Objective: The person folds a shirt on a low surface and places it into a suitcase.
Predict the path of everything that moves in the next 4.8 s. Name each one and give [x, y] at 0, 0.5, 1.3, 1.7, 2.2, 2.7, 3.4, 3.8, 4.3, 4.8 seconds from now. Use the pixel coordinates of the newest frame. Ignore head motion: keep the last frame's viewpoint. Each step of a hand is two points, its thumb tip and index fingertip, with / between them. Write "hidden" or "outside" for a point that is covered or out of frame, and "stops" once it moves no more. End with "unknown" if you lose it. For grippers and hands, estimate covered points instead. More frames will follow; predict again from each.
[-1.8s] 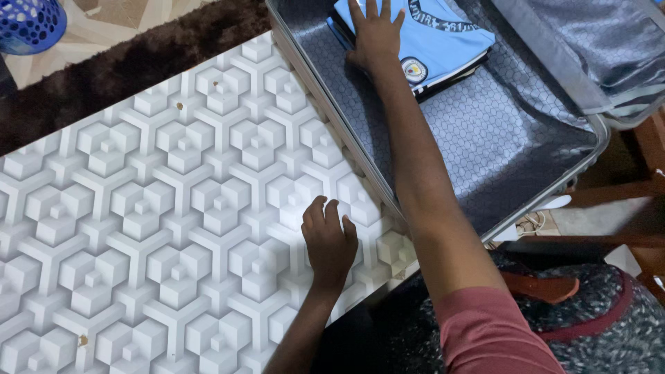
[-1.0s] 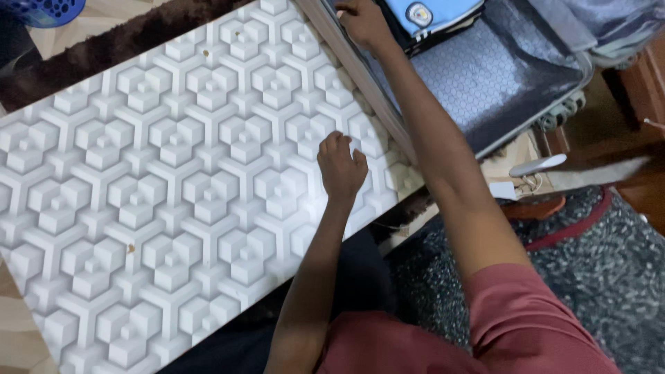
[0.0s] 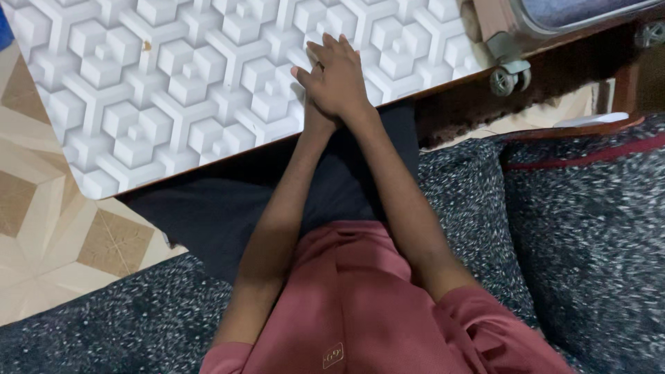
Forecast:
navy T-shirt with pink print: hidden outside outside outside [106, 359] [102, 354] [132, 320] [150, 293] [137, 237] [267, 21]
left hand: [356, 84]/[345, 56] [309, 115]/[293, 96] [255, 208]/[237, 196] [120, 355]/outside [110, 373]/outside [107, 363]/[113, 366] [199, 264]/[200, 262] unknown
right hand: [297, 73]/[312, 44] [250, 117]/[252, 91] [221, 201]/[220, 170] [232, 190]/[236, 162] [234, 186]/[240, 158] [233, 180]/[237, 152] [203, 233]/[197, 235] [196, 194]/[174, 212] [211, 108]/[183, 113] outside

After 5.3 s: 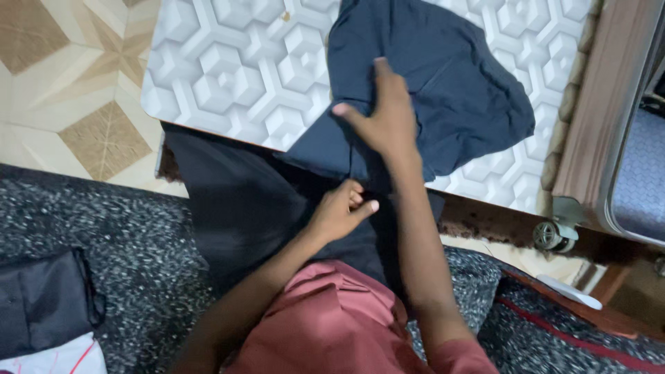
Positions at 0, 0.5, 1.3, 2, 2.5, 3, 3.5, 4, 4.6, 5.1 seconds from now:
navy T-shirt with pink print: [426, 93] [429, 121] [474, 116] [460, 81] [456, 80] [428, 95] [436, 97] [438, 102] [426, 88] [396, 79]
left hand: [374, 201]/[358, 183] [381, 205]/[380, 210] [406, 180]/[400, 182] [284, 75]/[277, 70] [282, 76]/[278, 69] [299, 72]/[286, 52] [259, 103]/[262, 94] [387, 113]/[394, 87] [192, 3]/outside outside
right hand: [348, 104]/[383, 64] [479, 77]/[464, 62] [510, 68]/[486, 54] [526, 68]/[516, 47] [521, 66]/[515, 47] [472, 62]/[485, 51] [517, 76]/[508, 65] [512, 66]/[513, 57] [503, 64]/[516, 55] [495, 140]/[475, 108]

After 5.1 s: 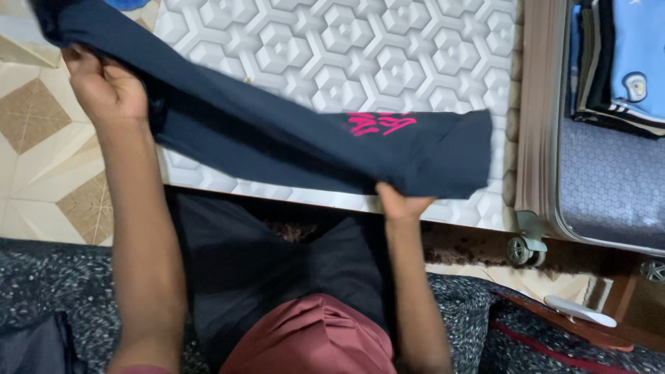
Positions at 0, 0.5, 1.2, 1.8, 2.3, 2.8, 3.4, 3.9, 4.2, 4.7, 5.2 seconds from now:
navy T-shirt with pink print: [301, 140] [328, 59] [334, 29] [333, 38] [345, 54] [330, 79] [331, 67] [337, 80] [337, 98] [347, 101] [343, 101]
left hand: [88, 43]/[77, 29] outside [256, 52]/[232, 19] [244, 34]/[237, 35] [242, 111]/[222, 94] [175, 101]/[177, 95] [184, 110]/[186, 101] [170, 132]/[170, 102] [112, 98]/[88, 85] [152, 127]/[112, 113] [139, 134]/[90, 119]
right hand: [441, 166]/[419, 139] [494, 31]/[475, 5] [388, 63]/[419, 42] [402, 65]/[403, 67] [409, 82]/[410, 75] [385, 166]/[396, 155] [432, 118]/[440, 102] [480, 208]/[506, 206] [389, 191]/[399, 180] [373, 172]/[367, 167] [378, 182]/[372, 177]

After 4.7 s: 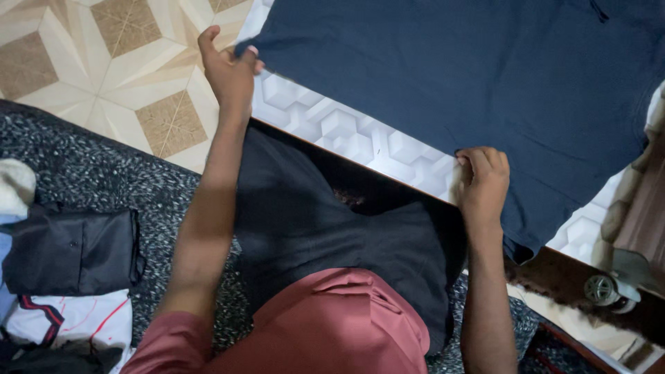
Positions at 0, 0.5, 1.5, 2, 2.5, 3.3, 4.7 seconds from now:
navy T-shirt with pink print: [468, 73] [464, 71] [482, 57] [486, 59] [486, 61] [467, 61] [454, 59]
left hand: [253, 52]/[221, 27] [241, 55]/[202, 27] [326, 47]/[304, 9] [365, 56]/[330, 8] [314, 64]/[284, 34] [240, 61]/[234, 63] [284, 98]/[272, 73]
right hand: [464, 160]/[460, 153] [466, 172]/[462, 165] [367, 139]/[399, 90] [367, 137]/[400, 90] [369, 136]/[402, 91] [360, 152]/[372, 104] [357, 151]/[369, 103]

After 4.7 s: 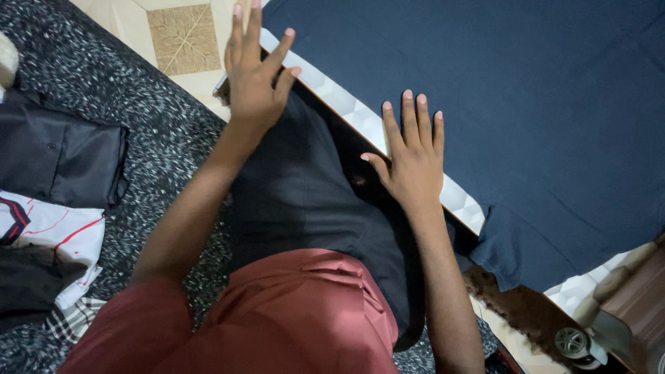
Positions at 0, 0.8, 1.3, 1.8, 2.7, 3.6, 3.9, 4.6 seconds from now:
navy T-shirt with pink print: [499, 88] [504, 91] [512, 90] [506, 87] [481, 75] [505, 65] [494, 67] [489, 74]
left hand: [298, 69]/[293, 35] [405, 48]/outside unknown
right hand: [360, 153]/[389, 105] [389, 149]/[385, 106] [395, 149]/[384, 106] [395, 146]/[380, 105] [386, 154]/[415, 99] [601, 133]/[643, 123] outside outside

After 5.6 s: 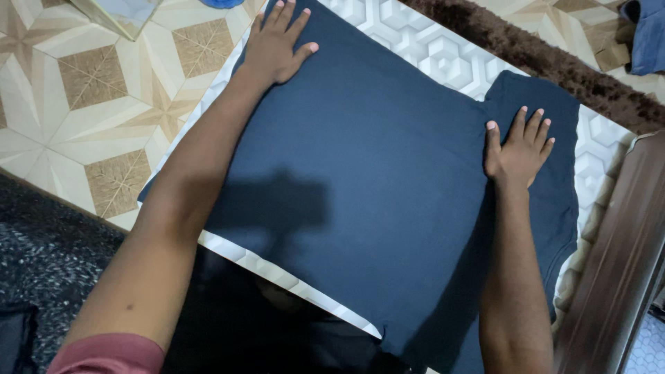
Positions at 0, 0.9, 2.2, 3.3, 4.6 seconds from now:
navy T-shirt with pink print: [369, 187] [377, 184] [377, 174] [371, 166] [372, 175]
left hand: [317, 45]/[305, 8] [319, 29]/outside [342, 175]/[337, 128] [315, 187]/[298, 143] [288, 172]/[276, 131]
right hand: [492, 123]/[527, 108] [493, 125]/[528, 110] [494, 125]/[526, 111] [329, 218]/[355, 180] [319, 229]/[346, 191]

